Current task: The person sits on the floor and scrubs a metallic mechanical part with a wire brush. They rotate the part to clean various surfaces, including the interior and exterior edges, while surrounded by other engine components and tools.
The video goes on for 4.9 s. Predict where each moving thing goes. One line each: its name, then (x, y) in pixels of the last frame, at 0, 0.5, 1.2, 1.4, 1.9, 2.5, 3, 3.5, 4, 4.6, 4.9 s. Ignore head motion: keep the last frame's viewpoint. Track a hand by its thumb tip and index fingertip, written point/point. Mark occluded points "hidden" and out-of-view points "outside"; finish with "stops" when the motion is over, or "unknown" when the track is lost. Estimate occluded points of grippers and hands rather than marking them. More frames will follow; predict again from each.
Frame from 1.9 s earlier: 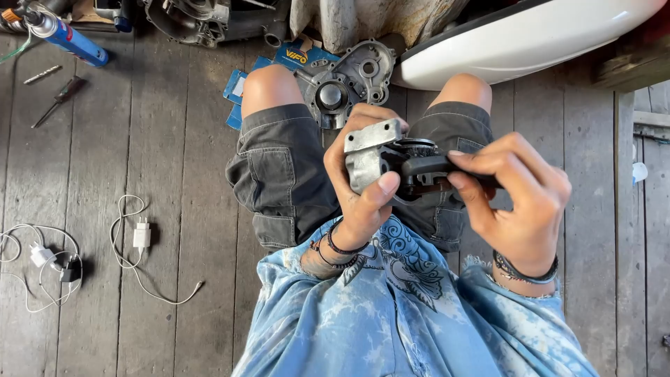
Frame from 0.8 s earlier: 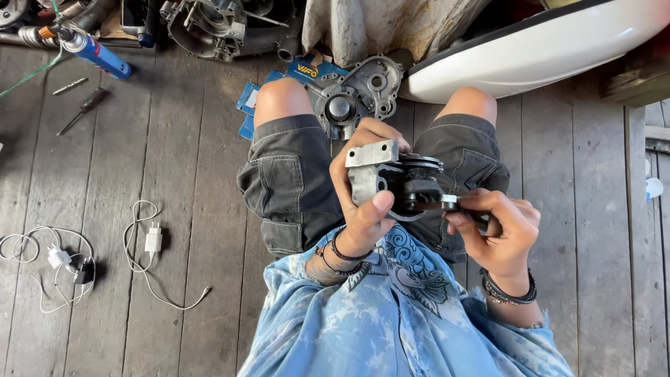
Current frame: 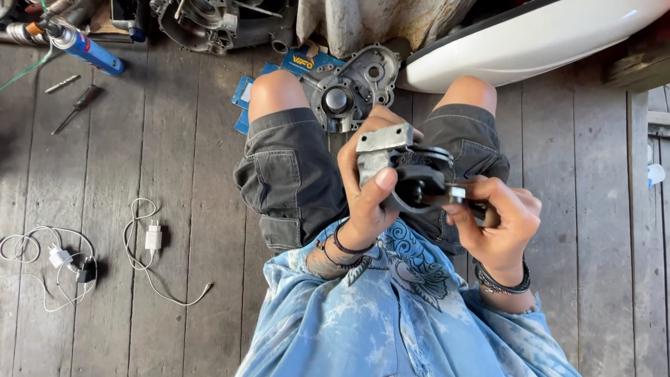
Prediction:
left hand: (390, 174)/(411, 144) (382, 178)/(404, 151) (382, 176)/(405, 151) (389, 176)/(412, 155) (377, 178)/(402, 151) (392, 179)/(416, 153) (384, 176)/(411, 154) (389, 173)/(410, 154) (397, 175)/(423, 155) (385, 169)/(406, 148) (376, 166)/(400, 148)

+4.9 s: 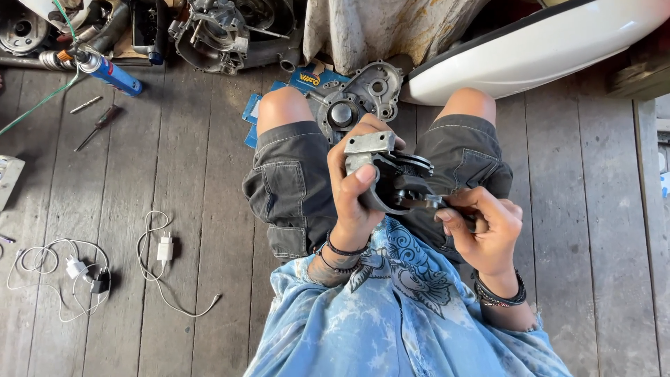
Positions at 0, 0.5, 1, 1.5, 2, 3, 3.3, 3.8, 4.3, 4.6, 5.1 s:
grey metal gear selector housing: (385, 173) (399, 177) (406, 179) (402, 179) (393, 174) (397, 158) (404, 161) (396, 155) (394, 157) (393, 155) (399, 160)
black-handled wire brush: (448, 205) (455, 207) (459, 213) (464, 217) (461, 211) (513, 153) (514, 151) (469, 170) (485, 148) (478, 146) (555, 90)
left hand: (369, 170)/(393, 154) (392, 177)/(413, 156) (395, 179)/(422, 158) (396, 176)/(418, 158) (395, 177)/(403, 160) (361, 137)/(382, 106) (383, 147)/(396, 112) (390, 159)/(400, 121) (412, 176)/(405, 129) (407, 168)/(406, 129) (420, 173)/(413, 141)
right hand: (444, 206)/(449, 208) (446, 206)/(451, 209) (459, 209)/(460, 216) (460, 218)/(471, 223) (457, 211)/(466, 216) (513, 177)/(506, 176) (518, 171)/(502, 166) (474, 174)/(474, 171) (464, 157)/(493, 143) (439, 144)/(493, 140) (472, 125)/(524, 119)

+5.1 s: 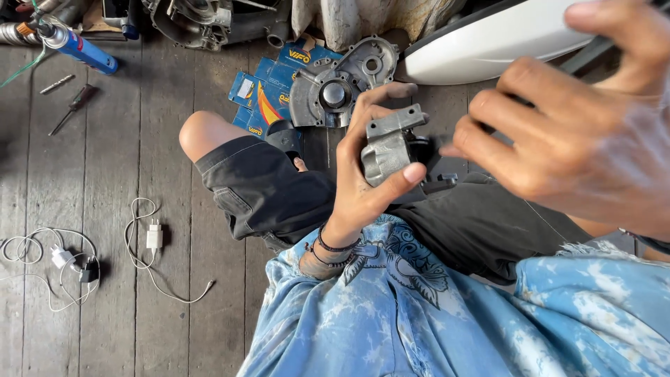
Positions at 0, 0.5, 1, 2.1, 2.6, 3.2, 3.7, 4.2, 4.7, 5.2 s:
grey metal gear selector housing: (396, 149) (396, 137) (416, 137) (408, 115) (409, 123) (420, 132) (420, 131) (394, 128) (410, 141) (423, 138)
black-handled wire brush: (571, 68) (503, 63) (491, 121) (501, 87) (495, 100) (501, 99) (506, 96) (538, 61) (512, 99) (508, 90)
left hand: (419, 164)/(411, 127) (382, 129)/(394, 70) (329, 124)/(364, 50) (432, 151)/(390, 100) (442, 159)/(395, 95) (461, 174)/(423, 98) (462, 173)/(416, 98) (424, 168)/(368, 105) (441, 185)/(407, 107) (461, 180)/(417, 110)
right hand: (476, 108)/(535, 102) (456, 115)/(472, 73) (464, 102)/(448, 106) (497, 92)/(492, 86) (471, 98)/(504, 91) (473, 98)/(515, 103) (477, 92)/(523, 100) (523, 59)/(531, 53) (484, 109)/(485, 100) (484, 95)/(498, 93)

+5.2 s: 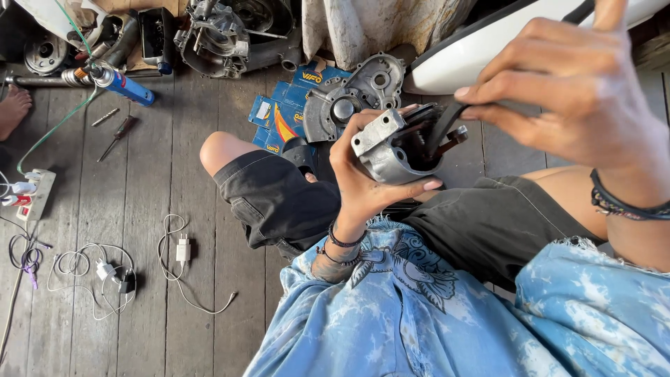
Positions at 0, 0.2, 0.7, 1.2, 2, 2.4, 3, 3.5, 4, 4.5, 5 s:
grey metal gear selector housing: (401, 145) (400, 146) (405, 142) (404, 145) (382, 147) (378, 144) (367, 152) (358, 153) (344, 129) (360, 131) (332, 133)
black-handled wire brush: (476, 94) (476, 96) (497, 68) (480, 94) (460, 124) (465, 118) (447, 138) (445, 136) (429, 133) (425, 135) (417, 150)
left hand: (439, 181)/(394, 119) (435, 184)/(390, 126) (436, 180)/(392, 114) (443, 183)/(394, 126) (405, 190)/(366, 117) (403, 186)/(361, 115) (376, 179)/(348, 116) (366, 183)/(337, 122) (326, 163)/(339, 99) (340, 164)/(331, 120) (303, 152)/(330, 106)
right hand: (455, 101)/(467, 98) (447, 106)/(464, 101) (470, 82)/(478, 73) (453, 113)/(467, 100) (455, 137)/(451, 125) (461, 134)/(472, 121) (442, 150)/(452, 139) (454, 144)/(465, 134) (436, 142)/(445, 132) (429, 146)/(440, 134) (426, 165)/(444, 151)

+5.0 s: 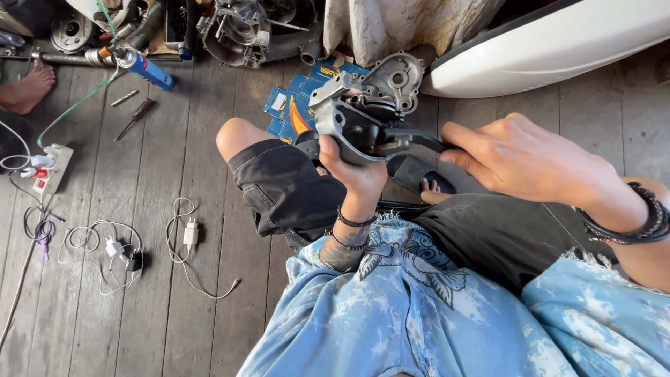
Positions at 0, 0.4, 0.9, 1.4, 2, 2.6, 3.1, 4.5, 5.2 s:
grey metal gear selector housing: (354, 121) (374, 111) (401, 122) (421, 121) (430, 117) (428, 117) (420, 130) (407, 127) (408, 126)
black-handled wire brush: (438, 146) (497, 98) (481, 116) (502, 88) (511, 82) (501, 99) (499, 103) (481, 124) (486, 109)
left hand: (324, 138)/(354, 94) (335, 98)/(386, 80) (368, 92)/(417, 105) (402, 94)/(441, 95) (389, 93)/(438, 79) (429, 153)/(429, 65) (396, 99)/(436, 88) (382, 104)/(413, 81) (377, 104)/(409, 82)
right hand: (446, 161)/(464, 149) (504, 100)/(478, 90) (445, 154)/(475, 121) (465, 109)/(516, 90) (468, 110)/(522, 87) (463, 127)/(508, 106) (461, 134)/(506, 109) (444, 156)/(485, 123) (445, 144)/(492, 110)

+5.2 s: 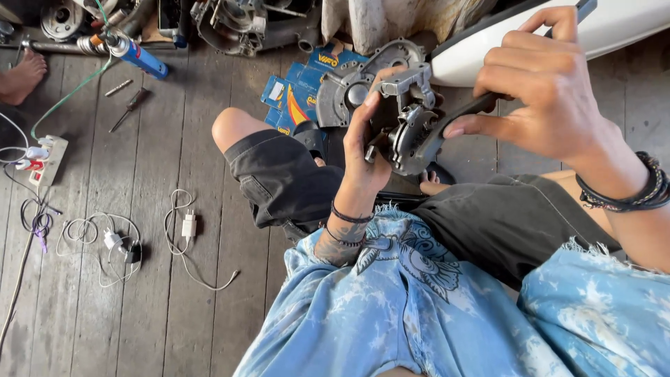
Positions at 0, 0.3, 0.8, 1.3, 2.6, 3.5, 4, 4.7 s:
grey metal gear selector housing: (406, 117) (411, 120) (404, 117) (397, 118) (377, 107) (391, 92) (384, 93) (362, 98)
black-handled wire brush: (487, 99) (494, 92) (473, 109) (474, 101) (464, 82) (491, 77) (482, 76) (449, 104)
left hand: (375, 94)/(408, 71) (382, 96)/(413, 77) (373, 95)/(404, 71) (365, 102)/(389, 85) (353, 112)/(384, 86) (359, 124)/(403, 61) (370, 144)/(365, 45) (401, 152)/(320, 77)
right hand: (445, 136)/(493, 101) (450, 123)/(500, 92) (435, 145)/(474, 115) (433, 133)/(482, 99) (423, 119)/(467, 86) (453, 112)/(485, 91) (453, 106)/(489, 92) (440, 122)/(454, 119)

